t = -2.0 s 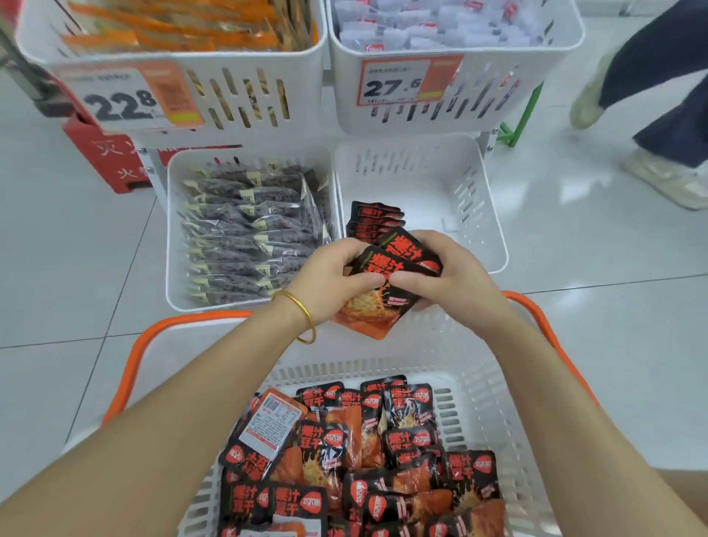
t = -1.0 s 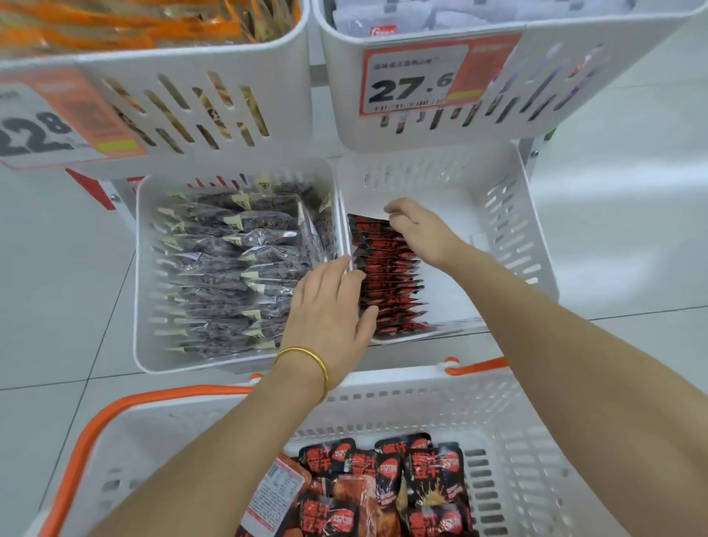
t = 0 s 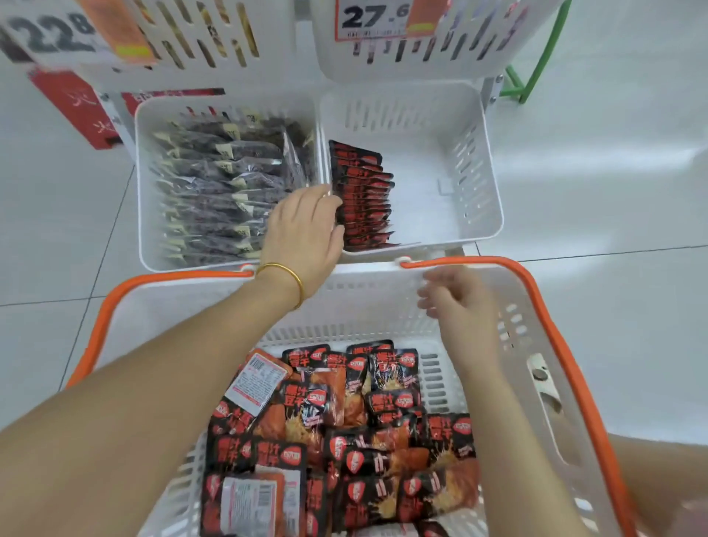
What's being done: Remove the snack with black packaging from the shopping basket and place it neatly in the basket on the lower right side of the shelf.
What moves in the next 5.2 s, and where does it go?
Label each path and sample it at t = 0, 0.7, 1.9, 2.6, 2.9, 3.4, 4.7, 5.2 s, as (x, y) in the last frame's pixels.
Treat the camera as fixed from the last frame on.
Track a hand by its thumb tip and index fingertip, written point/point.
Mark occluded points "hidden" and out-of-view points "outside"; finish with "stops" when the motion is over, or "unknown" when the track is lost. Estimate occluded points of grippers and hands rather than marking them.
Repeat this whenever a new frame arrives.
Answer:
bunch of black snack packets: (394, 371) (381, 368) (392, 299) (396, 127) (346, 146) (353, 143) stops
bunch of black snack packets: hidden hidden (391, 405) (391, 405) (391, 405) (391, 405) (390, 315) (417, 191)
left hand: (337, 227)/(331, 211) (342, 302)/(334, 245) (399, 318)/(377, 260) (359, 224)/(352, 195) (357, 225)/(346, 195) (350, 220)/(340, 196) (397, 360)/(376, 288) (397, 230)/(379, 176)
right hand: (434, 289)/(421, 273) (377, 381)/(389, 341) (402, 253)/(431, 272) (416, 131)/(406, 115) (360, 151)/(348, 144) (377, 138)/(372, 117) (419, 301)/(409, 294) (435, 188)/(435, 171)

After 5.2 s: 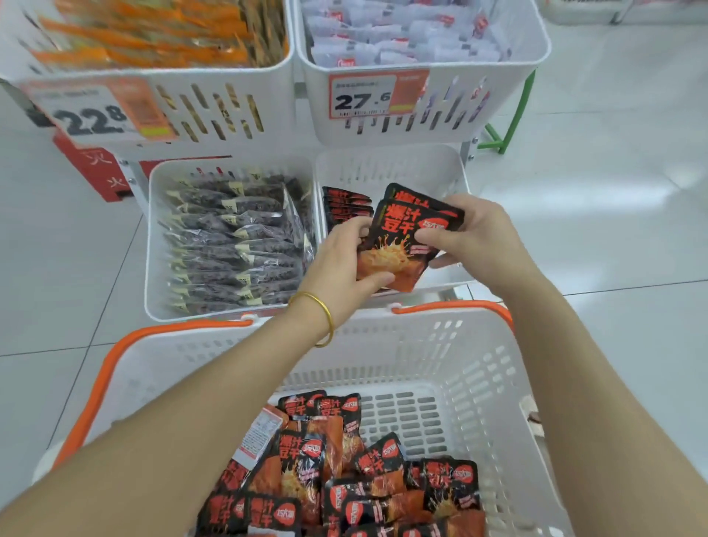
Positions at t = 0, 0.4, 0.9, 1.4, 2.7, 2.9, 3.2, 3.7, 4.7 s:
bunch of black snack packets: (405, 237) (391, 183) (340, 185) (347, 186) stops
bunch of black snack packets: (451, 485) (451, 485) (451, 485) (451, 485) (412, 371) (415, 296) (427, 229) (393, 284) (414, 281)
left hand: (388, 273)/(370, 225) (354, 266)/(344, 236) (350, 267)/(340, 243) (344, 266)/(332, 242) (408, 384)/(393, 327) (406, 318)/(387, 247) (363, 270)/(351, 231) (357, 275)/(353, 241) (335, 386)/(337, 349)
right hand: (419, 235)/(418, 221) (404, 185)/(398, 174) (347, 174)/(347, 176) (436, 376)/(417, 358) (412, 353)/(410, 319) (422, 306)/(419, 279) (433, 240)/(431, 220) (419, 273)/(411, 279) (371, 447)/(385, 412)

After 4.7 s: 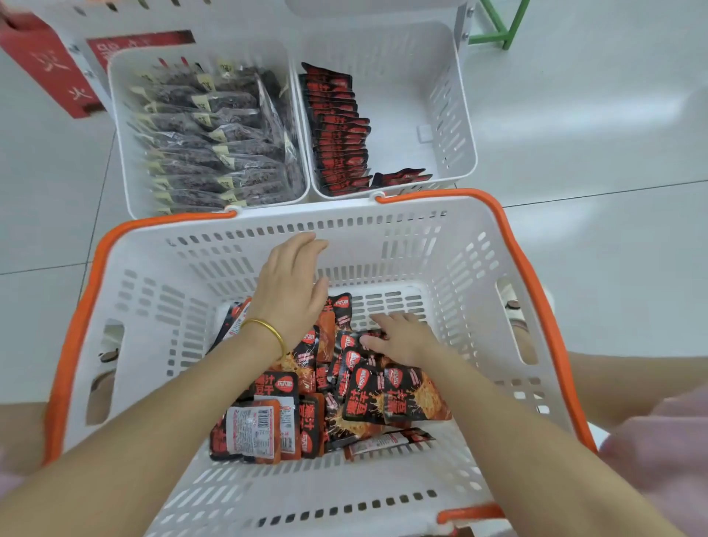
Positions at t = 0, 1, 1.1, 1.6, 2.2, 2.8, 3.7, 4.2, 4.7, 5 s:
bunch of black snack packets: (371, 345) (366, 256) (372, 244) (413, 129) (395, 165) stops
bunch of black snack packets: (404, 393) (404, 393) (404, 393) (404, 393) (404, 393) (404, 393) (398, 399) (382, 290) (386, 274) (386, 263)
left hand: (320, 275)/(320, 242) (370, 282)/(348, 241) (372, 270)/(357, 226) (350, 168)/(339, 140) (341, 166)/(338, 145) (324, 285)/(321, 259) (333, 318)/(334, 288) (390, 296)/(357, 244) (392, 273)/(371, 245) (384, 261)/(375, 228)
right hand: (359, 337)/(373, 311) (376, 231)/(381, 208) (384, 228)/(381, 177) (423, 133)/(418, 112) (408, 148)/(393, 136) (367, 359)/(369, 313) (391, 395)/(388, 376) (394, 273)/(419, 269) (389, 227)/(422, 232) (386, 231)/(397, 183)

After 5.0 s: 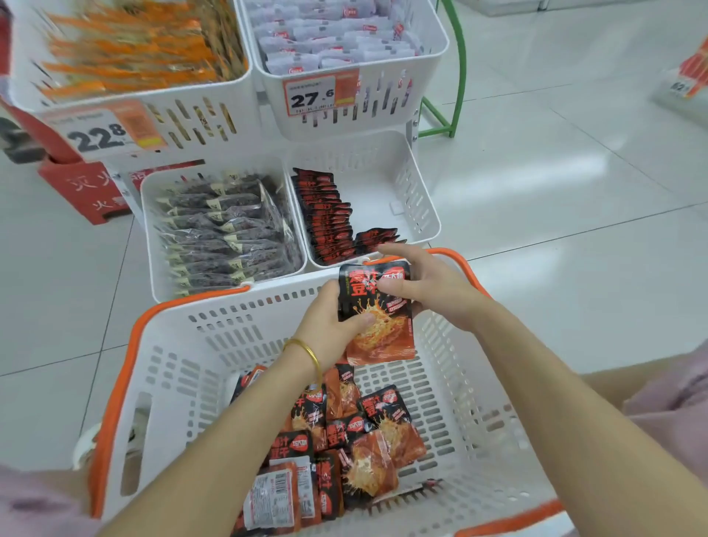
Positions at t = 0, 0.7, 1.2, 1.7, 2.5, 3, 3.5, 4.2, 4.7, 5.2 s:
bunch of black snack packets: (377, 312) (375, 212) (371, 225) stops
bunch of black snack packets: (382, 443) (382, 443) (382, 443) (381, 444) (376, 463) (390, 431) (381, 309) (348, 240) (326, 245) (381, 171)
left hand: (375, 308)/(365, 284) (326, 248)/(327, 235) (322, 242)/(326, 230) (310, 335)/(312, 316) (312, 358)/(317, 335) (324, 352)/(325, 331) (343, 293)/(337, 287) (313, 212)/(305, 212) (334, 233)/(299, 209) (331, 228)/(315, 196)
right hand: (374, 285)/(377, 248) (381, 213)/(374, 206) (383, 204)/(374, 191) (392, 421)/(372, 383) (363, 453)/(361, 429) (394, 406)/(393, 406) (408, 284)/(412, 274) (349, 204)/(351, 182) (309, 205)/(319, 178) (386, 164)/(384, 151)

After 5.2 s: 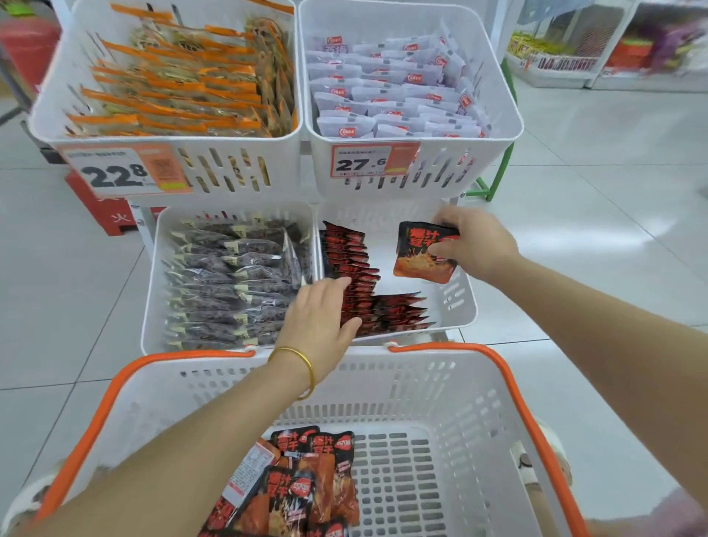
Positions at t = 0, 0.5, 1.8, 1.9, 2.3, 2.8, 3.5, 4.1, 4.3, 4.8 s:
bunch of black snack packets: (426, 251) (398, 284) (400, 287) (400, 287) (400, 287) (400, 287) (400, 287) (400, 287) (400, 287) hidden
bunch of black snack packets: (335, 474) (335, 474) (331, 458) (329, 460) (343, 446) (361, 437) (372, 429) (431, 241) (404, 260) (393, 274)
left hand: (360, 310)/(347, 269) (356, 319)/(351, 287) (233, 442)/(248, 405) (234, 440)/(248, 404) (256, 440)/(264, 404) (326, 423)/(306, 396) (385, 446)/(353, 395) (368, 307)/(360, 279) (363, 312)/(360, 291) (360, 316)/(359, 306)
right hand: (433, 245)/(432, 229) (416, 286)/(397, 277) (323, 460)/(353, 431) (312, 461)/(339, 449) (354, 436)/(364, 432) (405, 427)/(397, 427) (389, 396)/(400, 399) (441, 252)/(446, 231) (418, 272)/(412, 254) (393, 266)/(388, 262)

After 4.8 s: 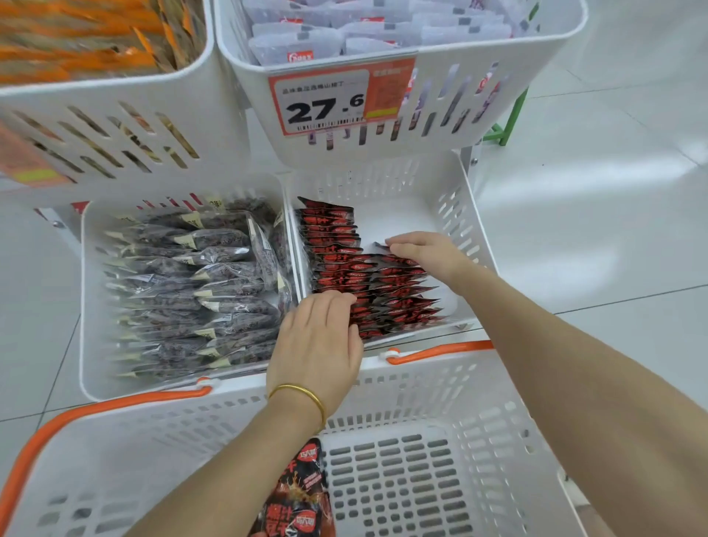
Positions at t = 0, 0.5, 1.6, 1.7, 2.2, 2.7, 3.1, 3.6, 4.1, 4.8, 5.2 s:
bunch of black snack packets: (297, 498) (297, 498) (297, 498) (305, 494) (302, 491) (329, 482) (370, 444) (423, 270) (381, 244) (387, 242) (387, 242)
left hand: (350, 326)/(350, 307) (347, 322)/(349, 304) (204, 432)/(187, 368) (215, 438)/(186, 370) (224, 448)/(179, 372) (212, 438)/(187, 370) outside/(323, 405) (384, 329)/(356, 268) (350, 312)/(338, 280) (262, 315)/(261, 283) (187, 411)/(165, 351)
right hand: (392, 246)/(385, 241) (397, 220)/(390, 226) (302, 521)/(319, 472) (293, 529)/(320, 465) (280, 526)/(308, 490) (330, 496)/(335, 475) (356, 449)/(376, 441) (450, 275)/(442, 237) (401, 239)/(381, 235) (340, 403)/(314, 386) (277, 500)/(214, 476)

